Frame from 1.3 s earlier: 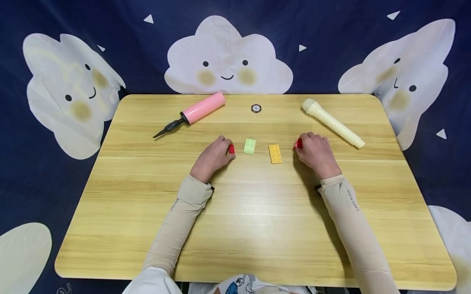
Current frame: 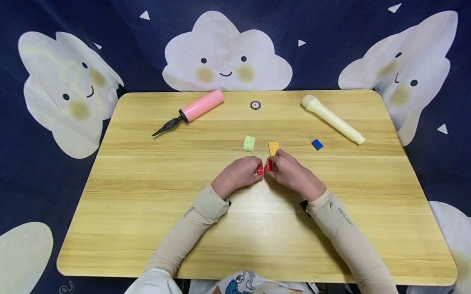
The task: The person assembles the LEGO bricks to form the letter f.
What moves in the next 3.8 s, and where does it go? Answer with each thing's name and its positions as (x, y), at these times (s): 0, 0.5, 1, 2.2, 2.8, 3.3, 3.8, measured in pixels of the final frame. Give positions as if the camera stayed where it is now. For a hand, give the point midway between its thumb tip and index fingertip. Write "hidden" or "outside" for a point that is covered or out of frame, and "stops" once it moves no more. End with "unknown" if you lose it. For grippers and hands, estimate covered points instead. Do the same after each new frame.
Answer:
right hand: (268, 169) (262, 175) (261, 174) (262, 174) (262, 174) (268, 163) (274, 158)

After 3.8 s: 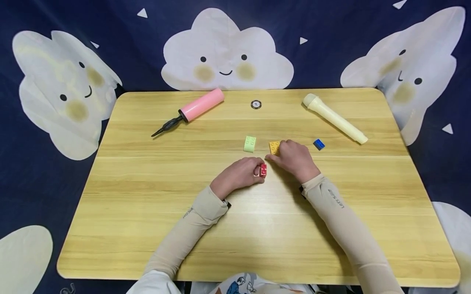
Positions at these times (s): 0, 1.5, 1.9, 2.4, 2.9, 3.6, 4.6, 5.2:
long yellow LEGO brick: (274, 148) (270, 167) (267, 169) stops
right hand: (275, 159) (273, 169) (271, 172) (268, 172) (268, 172) (268, 175) (268, 176) (268, 171)

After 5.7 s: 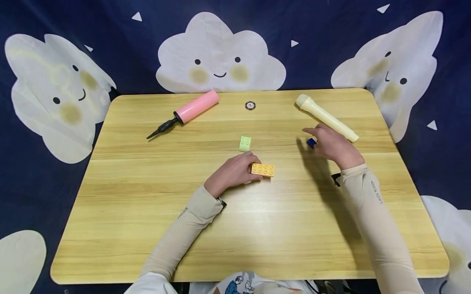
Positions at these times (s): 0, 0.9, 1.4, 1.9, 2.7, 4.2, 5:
small blue LEGO brick: (311, 143) (309, 144) (275, 156) (263, 165) stops
right hand: (311, 138) (307, 144) (272, 157) (260, 167) (259, 169) (261, 168) (254, 140)

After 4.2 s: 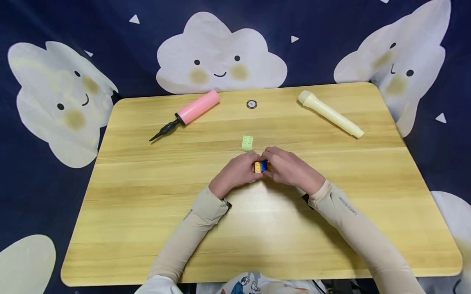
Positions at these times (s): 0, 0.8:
right hand: (263, 168) (256, 140)

